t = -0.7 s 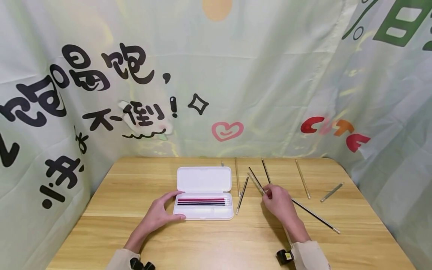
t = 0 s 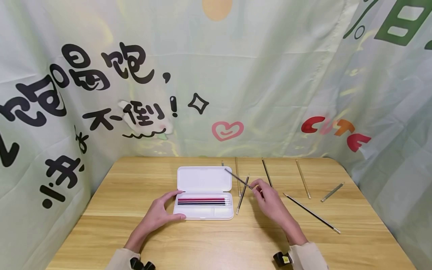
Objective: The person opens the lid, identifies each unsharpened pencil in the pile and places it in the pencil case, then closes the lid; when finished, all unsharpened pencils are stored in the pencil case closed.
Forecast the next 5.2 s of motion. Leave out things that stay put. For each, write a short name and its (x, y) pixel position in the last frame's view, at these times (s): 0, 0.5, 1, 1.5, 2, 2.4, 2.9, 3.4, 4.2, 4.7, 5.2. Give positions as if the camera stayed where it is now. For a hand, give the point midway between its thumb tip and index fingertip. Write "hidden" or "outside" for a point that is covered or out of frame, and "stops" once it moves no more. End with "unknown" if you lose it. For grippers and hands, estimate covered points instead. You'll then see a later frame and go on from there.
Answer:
pair of dark and gray pencils: (244, 183) (228, 193) (212, 194) (202, 195) stops
natural wood pencil: (238, 176) (238, 176) (238, 176) (238, 176) (238, 176) (238, 176) (238, 176) (237, 176) (242, 170) (242, 172) (229, 182)
right hand: (255, 190) (243, 195) (227, 194) (218, 195) (218, 196) (227, 192) (241, 176) (240, 178) (250, 175) (253, 178) (244, 186)

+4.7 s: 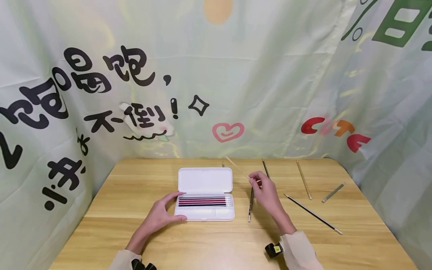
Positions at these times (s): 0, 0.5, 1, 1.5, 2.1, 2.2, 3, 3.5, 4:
white plastic pencil case: (205, 195) (205, 195) (205, 195) (205, 195) (205, 195) (205, 195) (205, 195) (204, 204) (203, 207)
natural wood pencil: (243, 173) (230, 183) (216, 195) (202, 201) (202, 202) (202, 202) (202, 203) (202, 203) hidden
right hand: (254, 179) (245, 187) (231, 197) (217, 202) (217, 204) (217, 203) (236, 176) (233, 189) (230, 204)

